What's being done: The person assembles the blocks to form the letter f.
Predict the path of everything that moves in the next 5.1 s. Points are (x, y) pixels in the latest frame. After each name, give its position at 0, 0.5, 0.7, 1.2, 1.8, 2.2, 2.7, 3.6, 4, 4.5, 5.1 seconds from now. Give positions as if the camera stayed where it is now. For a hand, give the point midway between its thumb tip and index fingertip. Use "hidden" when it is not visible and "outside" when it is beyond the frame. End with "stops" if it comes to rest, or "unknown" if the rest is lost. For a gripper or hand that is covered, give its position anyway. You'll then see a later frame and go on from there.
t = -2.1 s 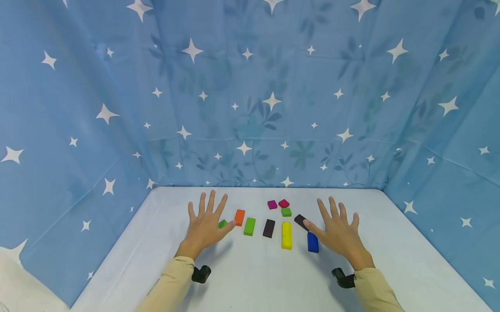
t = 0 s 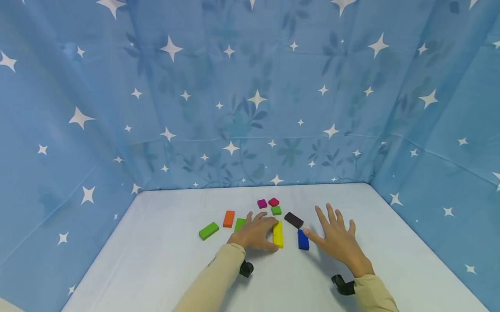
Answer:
long yellow block: (278, 234) (278, 234) (278, 230) (267, 232) (249, 246) (248, 258) (252, 267) stops
left hand: (282, 236) (282, 236) (283, 233) (272, 235) (254, 249) (253, 262) (258, 269) (260, 270) (257, 261) stops

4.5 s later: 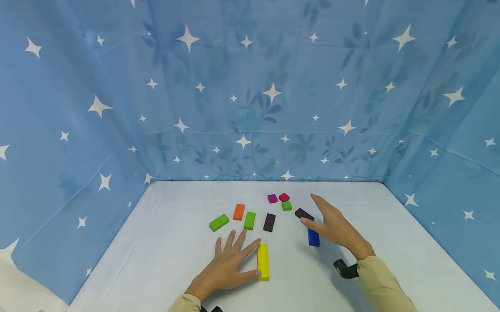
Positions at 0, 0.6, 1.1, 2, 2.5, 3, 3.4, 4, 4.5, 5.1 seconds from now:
dark brown block: (270, 223) (270, 223) (270, 223) (269, 222) (274, 223) (297, 229) (307, 243) (284, 265) (269, 293) (264, 293)
right hand: (310, 208) (290, 206) (278, 214) (274, 224) (280, 225) (302, 231) (310, 247) (288, 270) (272, 297) (268, 301)

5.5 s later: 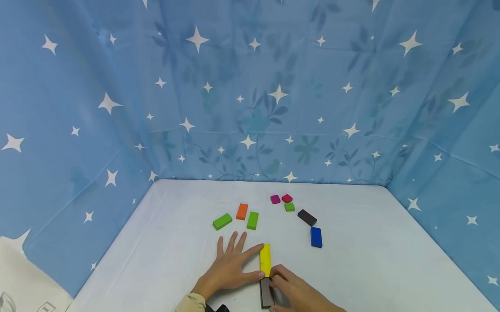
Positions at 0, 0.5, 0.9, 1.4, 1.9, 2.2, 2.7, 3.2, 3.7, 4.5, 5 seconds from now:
right hand: (272, 303) (276, 292) (300, 261) (326, 231) (323, 223) (323, 214) (312, 199) (289, 192) (270, 201) (254, 218) (255, 221)

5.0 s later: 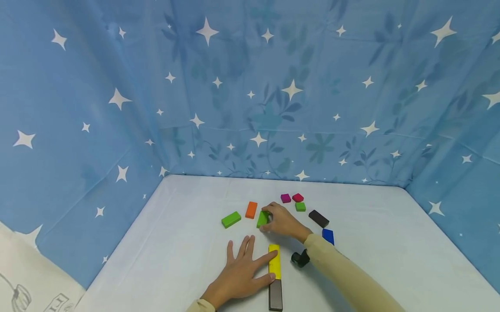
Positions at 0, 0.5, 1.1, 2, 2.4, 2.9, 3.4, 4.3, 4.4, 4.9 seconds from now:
green rectangular block: (263, 219) (273, 222) (277, 230) (274, 235) stops
right hand: (264, 221) (275, 224) (277, 232) (274, 236) (275, 237) (275, 226) (262, 203) (237, 216) (238, 217) (238, 220)

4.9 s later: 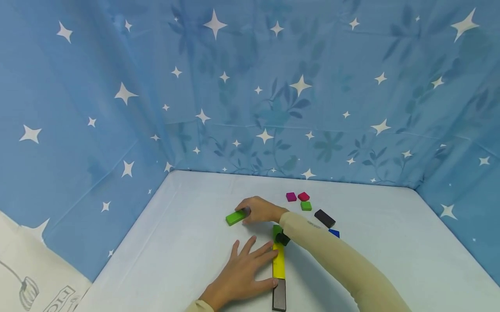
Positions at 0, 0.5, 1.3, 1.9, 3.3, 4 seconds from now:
green rectangular block: (235, 218) (235, 218) (248, 217) (260, 221) (263, 229) (265, 229)
right hand: (242, 218) (242, 219) (254, 219) (267, 224) (270, 232) (272, 220)

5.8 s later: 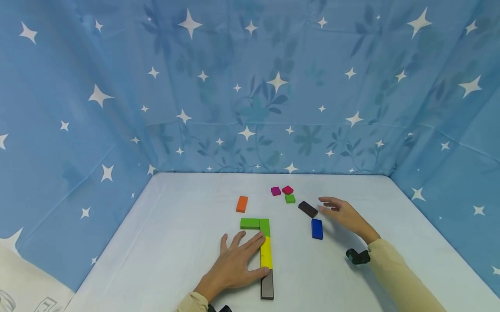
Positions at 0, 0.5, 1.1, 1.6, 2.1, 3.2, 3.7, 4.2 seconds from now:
dark brown block: (308, 209) (308, 209) (307, 209) (307, 207) (301, 205) (280, 223) stops
right hand: (323, 205) (319, 210) (314, 212) (315, 210) (309, 207) (287, 223) stops

